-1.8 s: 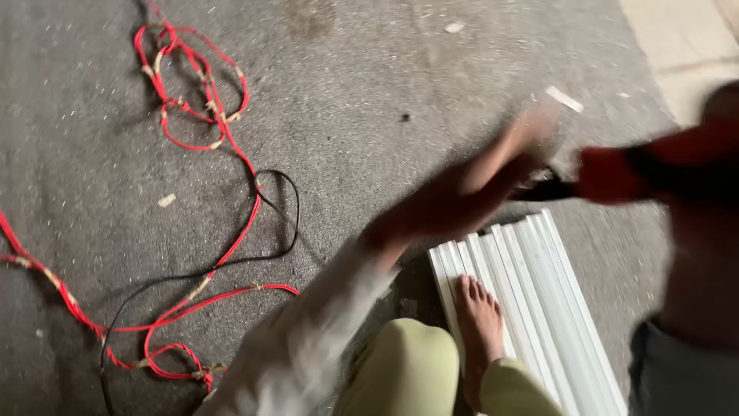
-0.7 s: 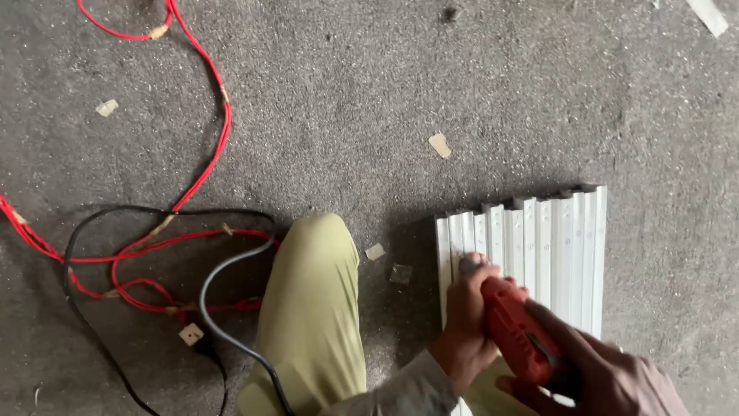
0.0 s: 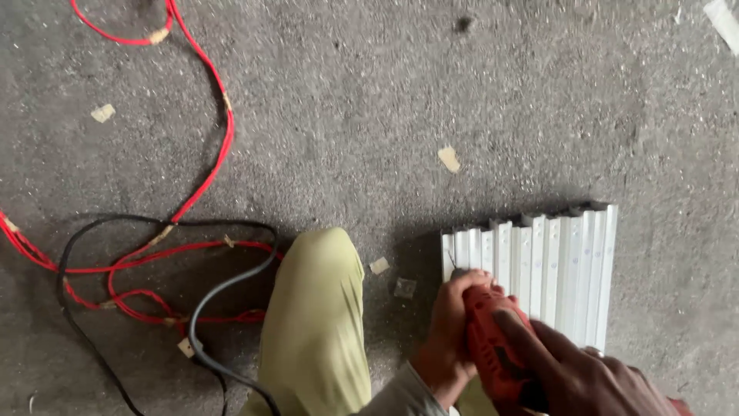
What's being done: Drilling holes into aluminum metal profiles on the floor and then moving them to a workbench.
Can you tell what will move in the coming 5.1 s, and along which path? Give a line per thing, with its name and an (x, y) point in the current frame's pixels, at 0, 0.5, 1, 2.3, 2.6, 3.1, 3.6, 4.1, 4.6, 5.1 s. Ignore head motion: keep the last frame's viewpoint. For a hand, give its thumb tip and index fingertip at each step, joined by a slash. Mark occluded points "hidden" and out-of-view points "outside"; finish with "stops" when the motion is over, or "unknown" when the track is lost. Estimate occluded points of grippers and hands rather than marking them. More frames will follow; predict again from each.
red corded electric drill: (501, 344) (504, 339) (534, 339) (510, 325) (504, 314) (561, 348) (540, 338) (526, 327) (530, 323) (549, 328)
left hand: (487, 280)/(489, 285) (481, 276)/(488, 283) (500, 278)/(506, 279) (476, 264)/(515, 273) (471, 260)/(504, 273) (517, 286)/(531, 297) (503, 280)/(515, 286) (489, 271)/(536, 282) (493, 276)/(533, 284) (506, 270)/(536, 282)
right hand: (518, 386)/(504, 308) (521, 378)/(497, 299) (550, 373)/(530, 308) (528, 366)/(501, 294) (507, 356)/(483, 278) (560, 389)/(557, 314) (541, 376)/(530, 299) (539, 367)/(516, 301) (537, 360)/(518, 309) (551, 369)/(527, 295)

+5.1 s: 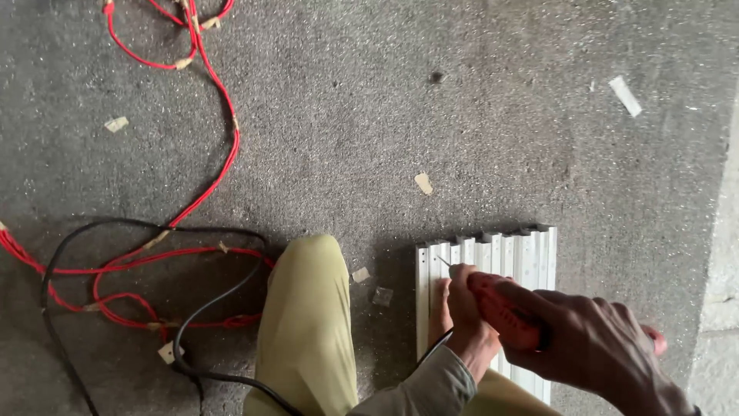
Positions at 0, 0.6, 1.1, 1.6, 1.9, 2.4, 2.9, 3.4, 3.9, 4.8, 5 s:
red corded electric drill: (506, 312) (494, 305) (480, 291) (536, 329) (522, 318) (498, 292) (517, 300) (512, 295) (533, 313) (510, 295) (520, 307)
left hand: (471, 269)/(496, 278) (469, 256)/(494, 274) (456, 257)/(490, 269) (497, 280)/(506, 293) (491, 273)/(497, 284) (470, 260)/(506, 270) (486, 258)/(509, 271) (474, 257)/(499, 264) (492, 268)/(506, 280) (470, 254)/(508, 262) (488, 263)/(513, 280)
right hand: (508, 340)/(488, 283) (490, 322)/(482, 277) (483, 308)/(470, 268) (527, 357)/(516, 287) (519, 347)/(512, 280) (502, 304)/(497, 285) (524, 331)/(505, 267) (515, 311)/(499, 264) (534, 325)/(518, 280) (503, 315)/(496, 287) (525, 337)/(513, 281)

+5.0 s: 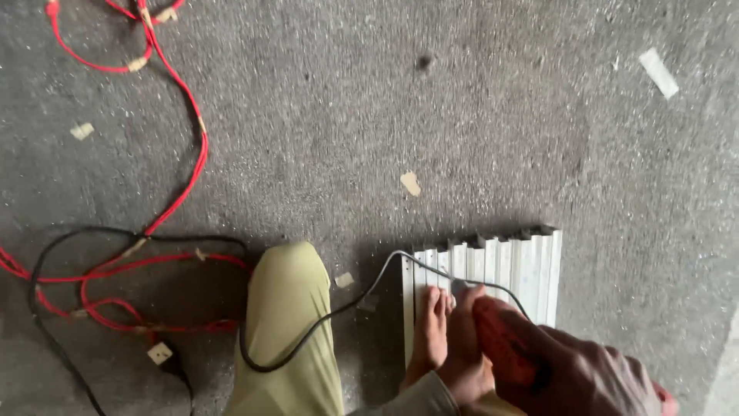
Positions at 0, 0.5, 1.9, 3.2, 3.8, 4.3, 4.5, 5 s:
red corded electric drill: (506, 343) (507, 331) (539, 344) outside outside (729, 404) (724, 398) (585, 378)
left hand: (476, 287)/(501, 311) (478, 282)/(497, 299) (496, 288)/(514, 299) (398, 356)/(396, 333) outside (414, 330)/(407, 324) (388, 328)/(378, 320) (555, 304)/(562, 322)
right hand: (508, 380)/(499, 314) (507, 354)/(493, 297) (534, 345)/(525, 309) (429, 331)/(436, 304) (430, 330)/(438, 313) (504, 325)/(518, 304) (541, 347)/(558, 316) outside/(600, 353)

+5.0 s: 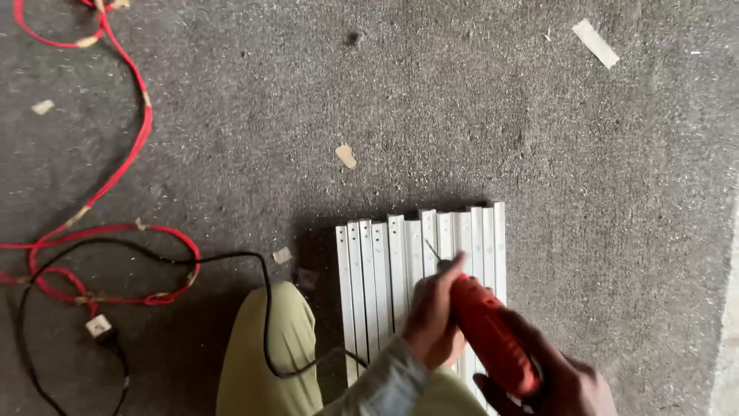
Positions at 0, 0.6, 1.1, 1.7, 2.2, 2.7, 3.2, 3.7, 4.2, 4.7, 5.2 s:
red corded electric drill: (493, 333) (475, 315) (452, 306) (477, 293) (464, 284) (451, 282) (478, 292) (494, 294) (458, 279) (503, 286) (465, 261)
left hand: (463, 254)/(479, 279) (452, 253)/(462, 261) (437, 253)/(453, 263) (447, 242)/(462, 250) (440, 236)/(473, 253) (426, 236)/(471, 251) (443, 240)/(465, 253) (464, 244)/(474, 257) (454, 231)/(472, 246) (467, 237)/(476, 253) (455, 231)/(474, 246)
right hand: (485, 374)/(509, 305) (462, 339)/(484, 278) (439, 297)/(437, 259) (468, 333)/(476, 259) (452, 298)/(444, 249) (443, 298)/(442, 260) (457, 312)/(453, 256) (473, 325)/(482, 254) (458, 305)/(460, 252) (495, 322)/(487, 250) (457, 286)/(460, 243)

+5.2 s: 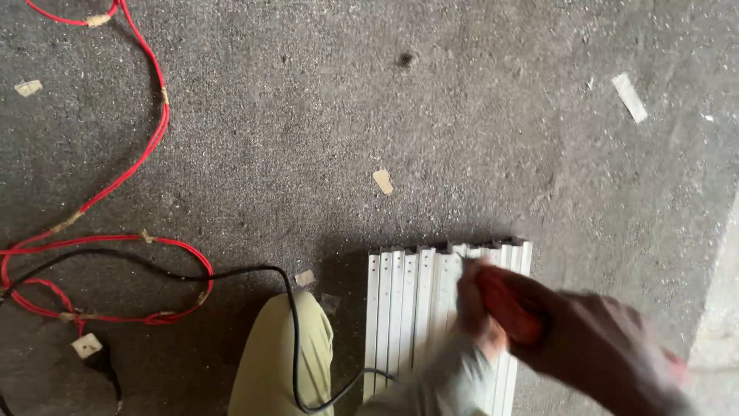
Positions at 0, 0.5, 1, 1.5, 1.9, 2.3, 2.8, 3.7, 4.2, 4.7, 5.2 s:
red corded electric drill: (510, 304) (566, 349) (552, 343) (565, 342) (563, 331) (555, 320) (593, 352) (553, 316) (594, 334) (549, 316) (604, 337)
left hand: (494, 268)/(512, 285) (525, 288)/(531, 301) (517, 287)/(536, 303) (520, 284)/(532, 298) (521, 276)/(534, 289) (512, 268)/(536, 283) (544, 288)/(553, 301) (524, 271)/(554, 289) (546, 278)/(560, 293) (522, 274)/(547, 291) (560, 278)/(571, 294)
right hand: (515, 336)/(512, 289) (563, 360)/(553, 304) (556, 367)/(547, 306) (558, 353)/(554, 303) (560, 362)/(558, 296) (553, 348)/(538, 284) (581, 371)/(586, 311) (565, 356)/(554, 291) (587, 358)/(584, 296) (558, 324)/(548, 287) (590, 351)/(585, 293)

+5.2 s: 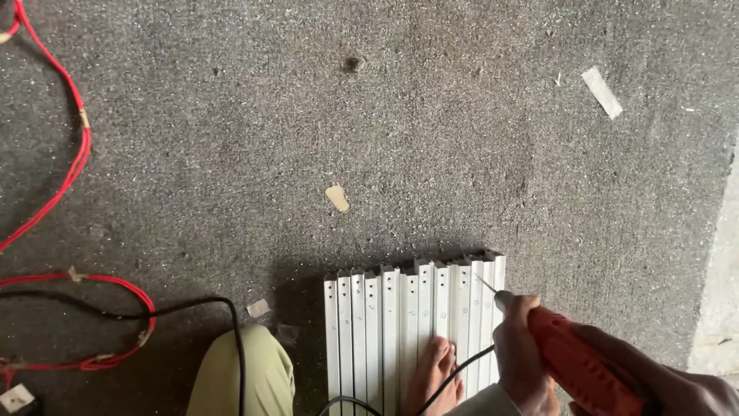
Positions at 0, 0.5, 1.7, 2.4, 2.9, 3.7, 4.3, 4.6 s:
red corded electric drill: (580, 364) (573, 365) (551, 342) (528, 331) (728, 406) (642, 411) (572, 415) (552, 381)
left hand: (531, 297)/(544, 315) (525, 299)/(540, 316) (499, 294)/(531, 305) (486, 397)/(494, 339) (487, 396)/(500, 336) outside (550, 330)/(555, 342) (526, 308)/(529, 319)
right hand: (565, 381)/(558, 314) (573, 404)/(570, 321) (559, 387)/(546, 330) (531, 366)/(524, 305) outside (459, 352)/(478, 341) outside/(578, 376) outside/(557, 332)

